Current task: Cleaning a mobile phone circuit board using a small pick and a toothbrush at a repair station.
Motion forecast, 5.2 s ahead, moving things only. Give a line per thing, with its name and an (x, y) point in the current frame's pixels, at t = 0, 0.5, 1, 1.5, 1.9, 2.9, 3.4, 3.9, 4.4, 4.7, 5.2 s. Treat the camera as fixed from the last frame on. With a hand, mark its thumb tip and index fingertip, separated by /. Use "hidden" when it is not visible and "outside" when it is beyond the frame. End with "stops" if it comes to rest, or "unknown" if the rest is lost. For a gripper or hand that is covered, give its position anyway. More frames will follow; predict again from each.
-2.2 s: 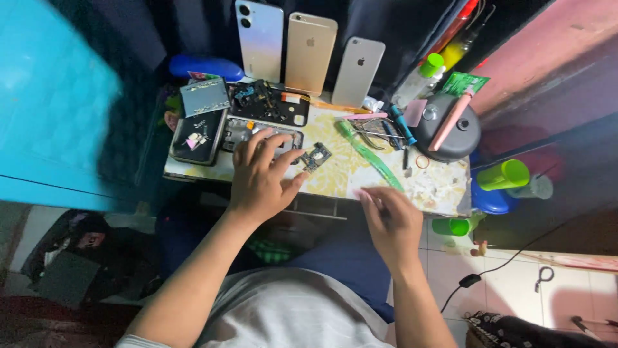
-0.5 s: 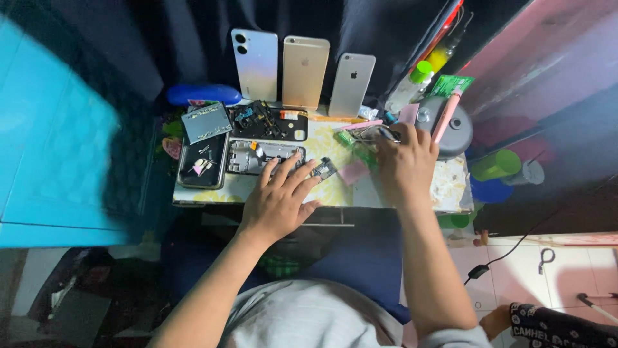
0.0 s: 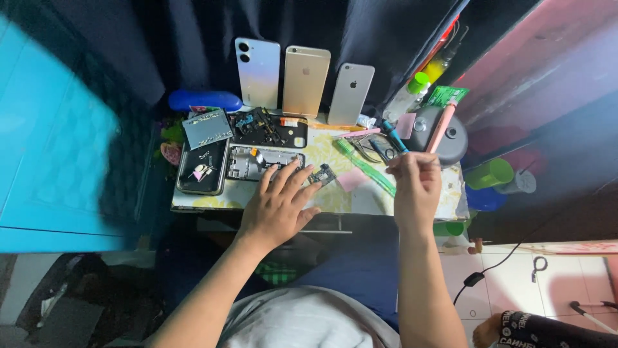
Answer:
small flat pink pick: (351, 179) (351, 179) (351, 179) (320, 179) (325, 178) (327, 171) (328, 175) (325, 175) (324, 182) (331, 170) (325, 176)
right hand: (410, 155)/(408, 160) (413, 150)/(405, 151) (364, 175)/(369, 165) (324, 194)/(319, 181) (328, 200)/(328, 174) (331, 188)/(324, 178) (338, 184)/(332, 179) (337, 188)/(327, 179) (338, 191)/(331, 185) (344, 183)/(335, 170) (336, 186)/(330, 181)

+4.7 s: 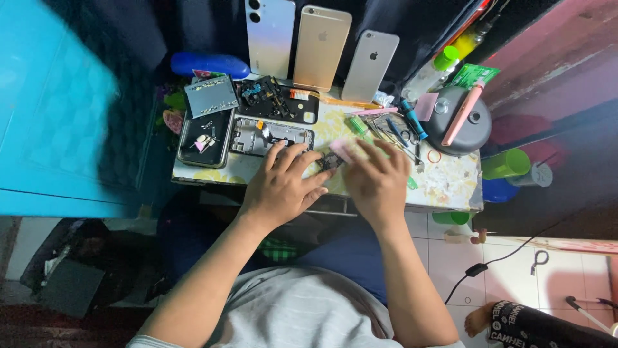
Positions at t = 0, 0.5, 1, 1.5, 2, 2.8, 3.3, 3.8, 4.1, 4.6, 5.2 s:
small flat pink pick: (341, 150) (334, 155) (337, 159) (339, 153) (342, 146) (333, 161) (330, 167) (333, 172) (342, 166) (329, 170) (342, 159)
right hand: (353, 164)/(345, 150) (345, 167)/(338, 161) (344, 173)/(334, 155) (352, 156)/(338, 144) (358, 164)/(342, 146) (350, 177)/(336, 161) (346, 182)/(334, 165) (349, 189)/(338, 176) (362, 183)/(349, 166) (347, 186)/(339, 174) (356, 170)/(345, 161)

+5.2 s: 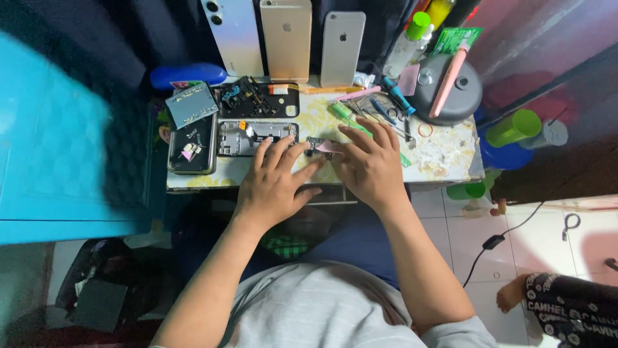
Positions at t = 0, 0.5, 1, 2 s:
small flat pink pick: (326, 147) (318, 139) (308, 141) (334, 153)
right hand: (342, 156)/(331, 148) (337, 149)/(325, 140) (328, 149)/(312, 138) (358, 166)/(343, 152)

